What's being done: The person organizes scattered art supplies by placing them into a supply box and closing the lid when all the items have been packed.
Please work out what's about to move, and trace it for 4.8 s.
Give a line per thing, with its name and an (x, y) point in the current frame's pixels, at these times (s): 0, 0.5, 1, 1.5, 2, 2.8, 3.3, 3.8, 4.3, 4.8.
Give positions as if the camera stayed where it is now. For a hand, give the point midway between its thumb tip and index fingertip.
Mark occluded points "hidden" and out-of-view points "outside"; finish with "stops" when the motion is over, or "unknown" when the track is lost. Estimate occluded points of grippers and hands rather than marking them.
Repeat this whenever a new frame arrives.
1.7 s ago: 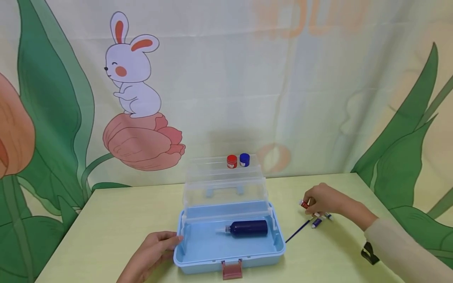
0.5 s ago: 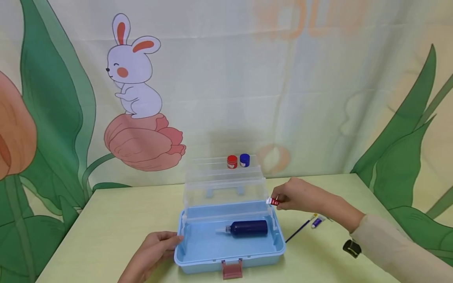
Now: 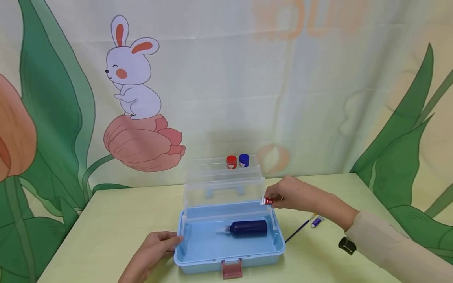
red paint tube: (268, 201) (264, 196) (254, 192) (244, 191) (238, 189) (235, 202) stops
right hand: (259, 199) (255, 194) (247, 189) (240, 187) (235, 187) (237, 183) (278, 187) (307, 196) (310, 205) (310, 204)

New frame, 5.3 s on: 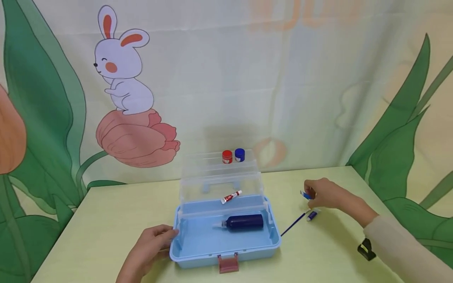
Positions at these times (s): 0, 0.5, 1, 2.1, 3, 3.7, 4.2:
light blue paint tube: (307, 196) (285, 194) (274, 192) (255, 185) (248, 187) (238, 187) (232, 188)
right hand: (293, 194) (276, 191) (264, 188) (247, 182) (243, 182) (235, 181) (227, 184)

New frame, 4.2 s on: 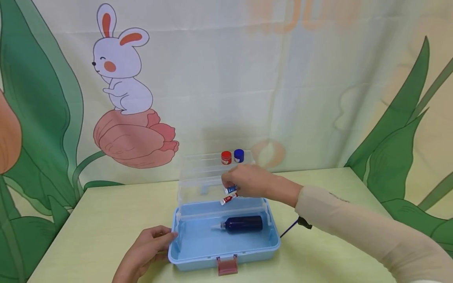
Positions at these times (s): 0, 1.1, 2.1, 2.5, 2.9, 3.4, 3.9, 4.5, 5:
light blue paint tube: (231, 189) (237, 209) stops
purple paint tube: (312, 216) (312, 216) (312, 217) (308, 216) (308, 216) hidden hidden hidden (309, 204)
right hand: (227, 185) (254, 185) (299, 212) (294, 211) (295, 210) (294, 208) (295, 208) (294, 206) (294, 201)

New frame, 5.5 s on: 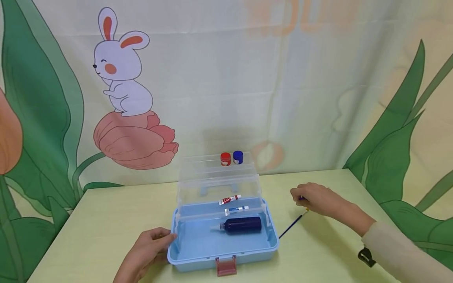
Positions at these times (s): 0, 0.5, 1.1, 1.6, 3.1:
purple paint tube: (301, 197) (299, 194) (293, 191) (280, 190) (247, 198)
right hand: (287, 195) (282, 194) (278, 191) (265, 191) (239, 193)

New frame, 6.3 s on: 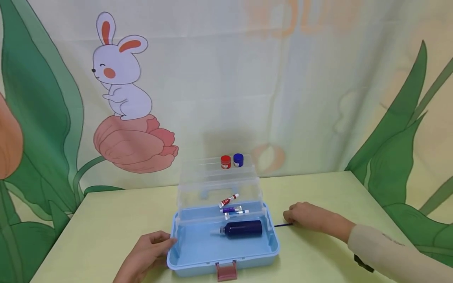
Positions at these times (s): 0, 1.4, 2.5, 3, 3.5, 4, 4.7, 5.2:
blue paintbrush: (289, 224) (288, 204) (281, 185) (276, 180) (267, 176) (247, 171) (233, 173) (225, 174)
right hand: (280, 213) (282, 200) (274, 181) (270, 176) (263, 171) (244, 166) (233, 167) (227, 169)

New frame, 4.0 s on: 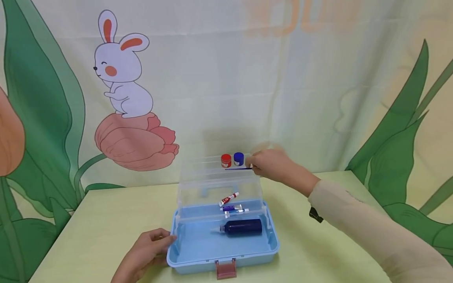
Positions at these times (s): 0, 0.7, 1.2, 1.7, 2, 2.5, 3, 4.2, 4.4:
blue paintbrush: (247, 168) (232, 171) (224, 171) (225, 179) stops
left hand: (177, 227) (177, 227) (177, 228) (177, 227) (177, 227) (177, 227) (174, 212) (178, 209) (178, 209)
right hand: (244, 165) (233, 166) (227, 168) (222, 162) (235, 161) (257, 188) (255, 199) (258, 201) (259, 201)

